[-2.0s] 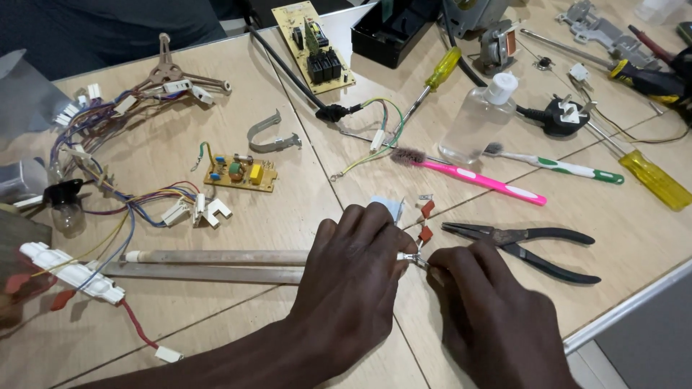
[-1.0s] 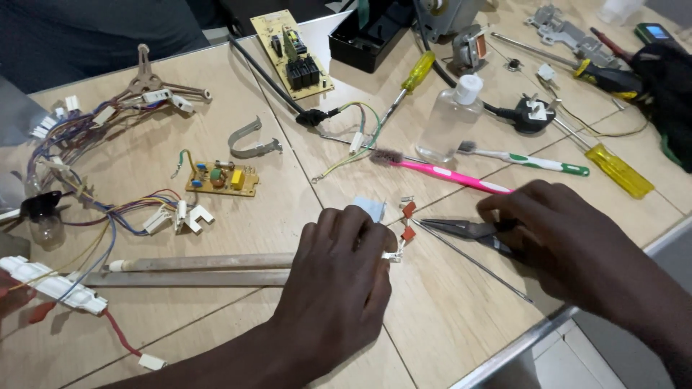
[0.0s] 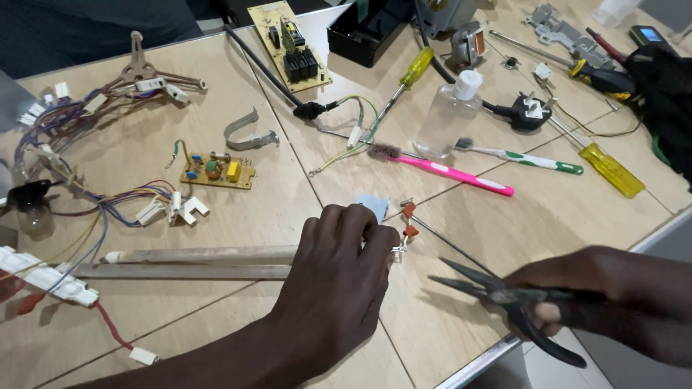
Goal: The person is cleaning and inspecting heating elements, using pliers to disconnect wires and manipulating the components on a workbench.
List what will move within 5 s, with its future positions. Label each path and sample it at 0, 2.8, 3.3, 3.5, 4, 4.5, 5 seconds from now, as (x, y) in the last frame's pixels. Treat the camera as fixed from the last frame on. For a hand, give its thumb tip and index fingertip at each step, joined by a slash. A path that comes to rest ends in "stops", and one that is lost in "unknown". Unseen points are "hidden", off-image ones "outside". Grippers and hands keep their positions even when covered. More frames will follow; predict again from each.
black needle-nose pliers: (508, 297) hidden hidden hidden (485, 265) (476, 276) (469, 273)
white heating element tube: (251, 255) (258, 243) (264, 242) (222, 235) (243, 236) stops
white heating element tube: (232, 271) (242, 249) (246, 244) (222, 246) (242, 240) (234, 255) (234, 275)
flat grey metal bracket: (372, 209) (374, 205) (378, 205) (343, 189) (359, 192) (361, 195) (370, 200)
short wire with orange connectors: (409, 221) hidden hidden hidden (433, 228) (416, 220) (416, 220)
left hand: (382, 262)/(388, 251) (376, 248)/(378, 249) (375, 239)/(383, 244) (363, 247)/(360, 237) (367, 240)/(373, 226) (349, 261)/(365, 223) (344, 241)/(365, 217)

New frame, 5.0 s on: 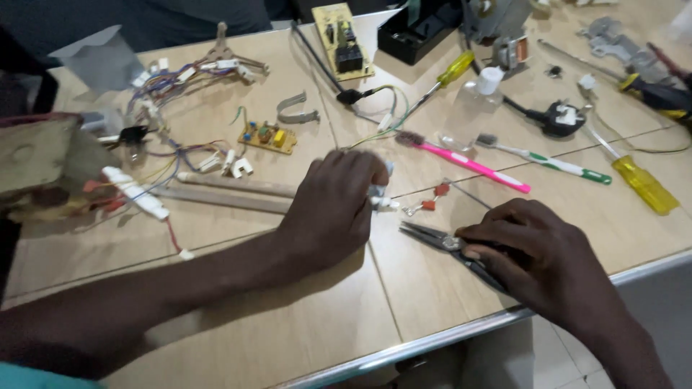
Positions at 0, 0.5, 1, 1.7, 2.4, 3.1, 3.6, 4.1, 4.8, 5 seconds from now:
black needle-nose pliers: (463, 250) (455, 253) (447, 258) stops
white heating element tube: (276, 190) (234, 184) (245, 186) (247, 181) (244, 179) (229, 180) (246, 160) (258, 158) (269, 155) (271, 153)
white heating element tube: (265, 204) (195, 189) stops
flat grey metal bracket: (384, 175) (375, 182) (368, 175) (373, 173) (368, 170) (362, 185) stops
left hand: (358, 207)/(377, 188) (342, 200)/(351, 181) (331, 202)/(341, 191) (316, 193)/(331, 188) (316, 191)/(331, 184) (314, 196)/(331, 185) (320, 177)/(349, 186) (373, 166)/(351, 181) (356, 179)/(361, 185) (351, 176)/(361, 184)
right hand: (469, 254)/(454, 234) (387, 228)/(384, 151) (380, 216)/(383, 158) (391, 218)/(385, 150) (391, 197)/(388, 186) (396, 178)/(396, 183) (402, 174)/(405, 184) (402, 172)/(409, 153) (406, 176)/(412, 159) (406, 175)/(412, 160)

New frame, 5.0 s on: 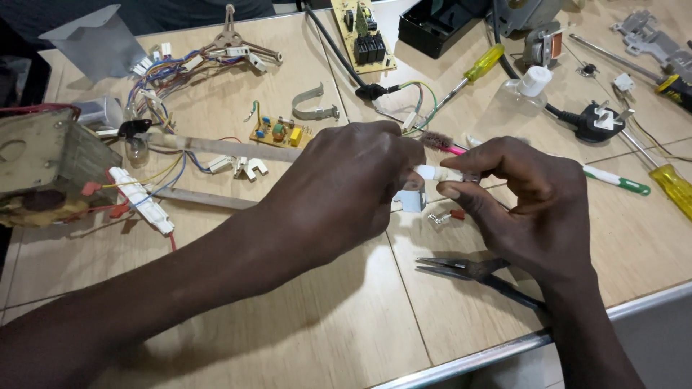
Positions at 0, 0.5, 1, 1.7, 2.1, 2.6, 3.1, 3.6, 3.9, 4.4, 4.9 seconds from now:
white heating element tube: (292, 155) (288, 153) (396, 162) (530, 189) (553, 211) (553, 209) (560, 205) (551, 199) (543, 180) (500, 165) (464, 153)
left hand: (379, 181)/(391, 191) (403, 184)/(432, 173) (384, 179)/(399, 170) (374, 209)/(426, 188) (402, 255)/(462, 216) (403, 246)/(434, 217) (405, 209)/(419, 187) (398, 205)/(404, 179) (392, 176)/(394, 162) (370, 141)/(369, 134) (358, 133)/(355, 122)
right hand: (444, 184)/(450, 167) (433, 187)/(447, 163) (468, 165)/(481, 144) outside outside outside outside outside/(682, 202) (685, 200)/(664, 185) (605, 188)/(587, 175) (563, 184)/(565, 181)

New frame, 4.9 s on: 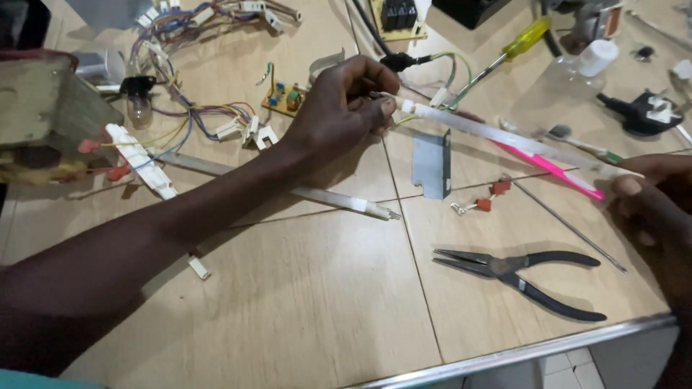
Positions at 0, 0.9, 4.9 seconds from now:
white heating element tube: (514, 139) (501, 203) (504, 180)
white heating element tube: (297, 192) (297, 192) (283, 170)
left hand: (398, 108)/(396, 95) (359, 178)/(372, 173) (436, 207)/(420, 211)
right hand: (620, 182)/(620, 179) (599, 229)/(604, 220) (584, 317)/(555, 249)

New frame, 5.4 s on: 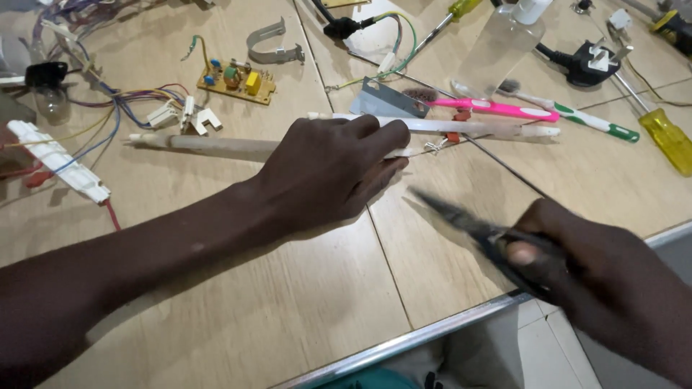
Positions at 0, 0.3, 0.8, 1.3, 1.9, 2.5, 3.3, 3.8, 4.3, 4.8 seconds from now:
black needle-nose pliers: (492, 240) (538, 218) (540, 223) (524, 215) (516, 205) (525, 202) (512, 200) (508, 202) (515, 202) (506, 201)
white heating element tube: (265, 150) (269, 145) (272, 143) (277, 147) (283, 147) (283, 147) (283, 140) stops
left hand: (402, 163)/(393, 154) (396, 172)/(412, 148) (405, 164)/(418, 142) (417, 170)/(408, 152) (421, 168)/(413, 154) (422, 170)/(416, 155) (419, 165)/(407, 154) (418, 161)/(405, 153) (425, 161)/(408, 158) (424, 161)/(405, 156)
right hand: (516, 249)/(530, 266) (573, 227)/(522, 207) (561, 236)/(552, 243) (553, 231)/(506, 183) (539, 212)/(484, 177) (549, 212)/(486, 174) (532, 215)/(478, 171) (526, 217)/(479, 175) (527, 216)/(478, 184) (513, 219)/(468, 194)

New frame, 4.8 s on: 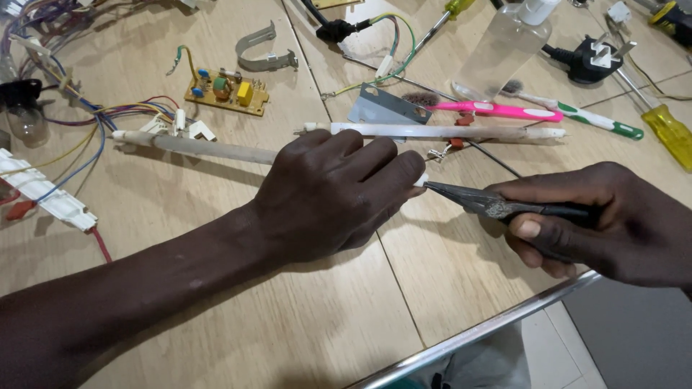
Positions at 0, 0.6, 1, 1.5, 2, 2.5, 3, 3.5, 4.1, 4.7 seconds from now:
black needle-nose pliers: (508, 210) (518, 214) (525, 217) (537, 241) (479, 232) (456, 229) (450, 228) (445, 225) (431, 235) (431, 236)
white heating element tube: (266, 157) (270, 156) (273, 153) (268, 166) (258, 174) (255, 178) (251, 182) (246, 187) (251, 193) (257, 188)
left hand: (422, 173)/(402, 169) (430, 176)/(406, 178) (434, 178)/(416, 178) (429, 182)/(418, 165) (423, 170)/(408, 158) (422, 170)/(406, 152) (421, 164)/(391, 162) (405, 167)/(395, 151) (370, 164)/(385, 165) (358, 163)/(389, 157)
right hand: (517, 229)/(468, 202) (532, 231)/(480, 201) (541, 235)/(485, 196) (555, 254)/(502, 213) (479, 266)/(465, 220) (448, 259)/(442, 215) (448, 252)/(447, 209) (440, 235)/(441, 196) (415, 251)/(414, 227) (422, 244)/(415, 250)

